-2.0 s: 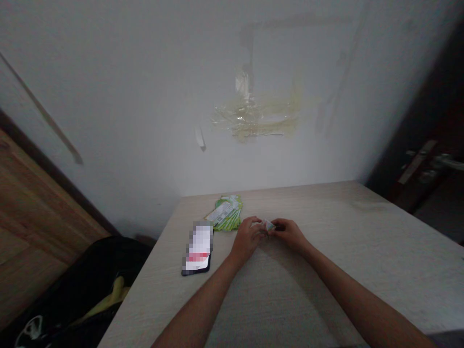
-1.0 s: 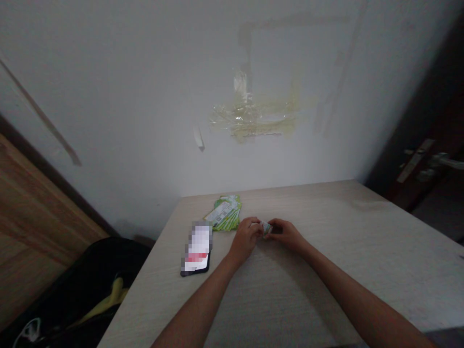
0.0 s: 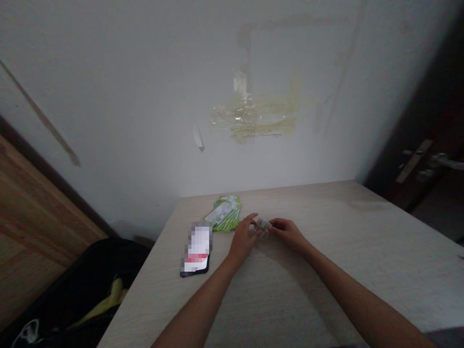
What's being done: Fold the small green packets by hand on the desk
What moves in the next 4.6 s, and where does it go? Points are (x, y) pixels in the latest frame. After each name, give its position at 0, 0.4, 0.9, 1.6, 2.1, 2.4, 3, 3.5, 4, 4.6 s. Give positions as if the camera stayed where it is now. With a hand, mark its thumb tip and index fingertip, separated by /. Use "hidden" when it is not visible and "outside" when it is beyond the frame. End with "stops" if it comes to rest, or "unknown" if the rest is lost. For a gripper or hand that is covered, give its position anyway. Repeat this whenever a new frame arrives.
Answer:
right hand: (268, 228)/(266, 227) (267, 232)/(268, 228) (269, 232)/(266, 229) (270, 226)/(265, 217) (268, 226)/(265, 223) (269, 228)/(264, 220) (269, 232)/(265, 234) (270, 231)/(263, 227) (271, 230)/(267, 230) (268, 232)/(265, 232)

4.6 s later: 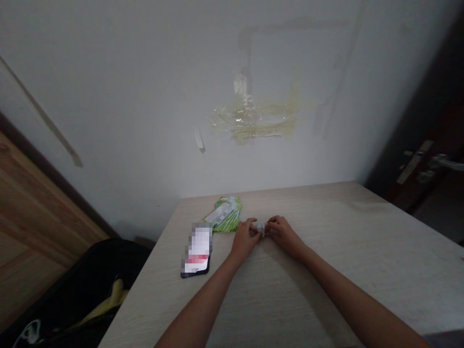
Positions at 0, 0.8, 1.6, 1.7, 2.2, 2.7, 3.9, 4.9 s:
left hand: (260, 234)/(258, 220) (260, 241)/(267, 238) (262, 243)/(267, 239) (262, 243)/(267, 239) (263, 245)/(268, 239) (262, 242)/(266, 238) (259, 238)/(263, 235) (260, 237)/(263, 232)

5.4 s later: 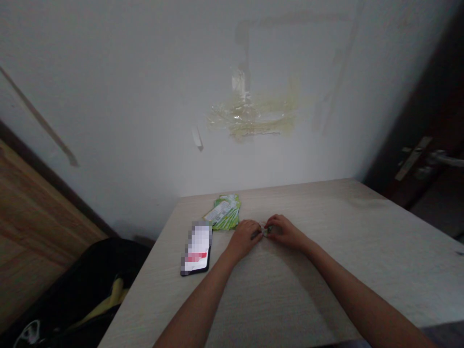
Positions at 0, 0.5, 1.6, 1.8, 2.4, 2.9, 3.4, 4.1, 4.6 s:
left hand: (263, 236)/(263, 232) (264, 235)/(265, 232) (258, 233)/(262, 234) (258, 233)/(263, 233) (255, 233)/(261, 234) (255, 233)/(261, 235) (253, 233)/(260, 235) (253, 231)/(259, 230) (257, 233)/(256, 231)
right hand: (269, 236)/(266, 229) (270, 231)/(267, 231) (268, 238)/(266, 238) (268, 238)/(264, 238) (269, 239)/(261, 238) (269, 239)/(260, 237) (268, 239)/(258, 238) (266, 241)/(256, 238) (265, 239)/(258, 235)

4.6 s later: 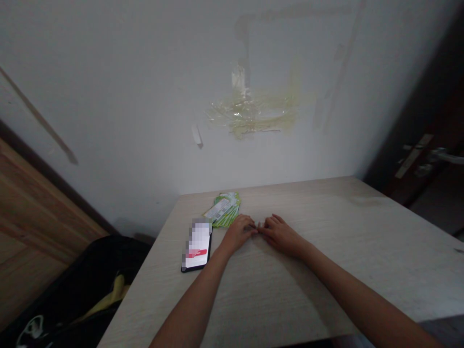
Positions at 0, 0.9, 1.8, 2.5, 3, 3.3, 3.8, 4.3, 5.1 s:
right hand: (265, 237)/(258, 232) (260, 235)/(256, 229) (264, 235)/(255, 230) (271, 228)/(265, 225) (267, 227)/(266, 224) (267, 230)/(265, 229) (265, 229)/(266, 228) (266, 230)/(262, 224) (267, 229)/(260, 221)

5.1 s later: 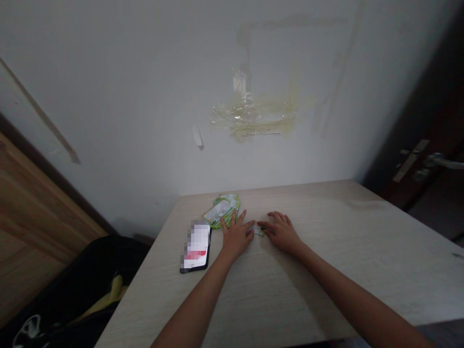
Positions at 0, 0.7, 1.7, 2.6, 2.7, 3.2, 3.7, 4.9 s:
left hand: (253, 231)/(256, 222) (253, 230)/(254, 229) (261, 234)/(254, 230) (259, 235)/(257, 231) (259, 235)/(257, 231) (258, 233)/(257, 233) (258, 235)/(258, 232) (258, 227)/(254, 229)
right hand: (266, 231)/(260, 223) (268, 227)/(266, 226) (266, 232)/(267, 226) (267, 232)/(264, 231) (267, 232)/(263, 230) (266, 232)/(265, 233) (266, 233)/(263, 233) (265, 226)/(268, 226)

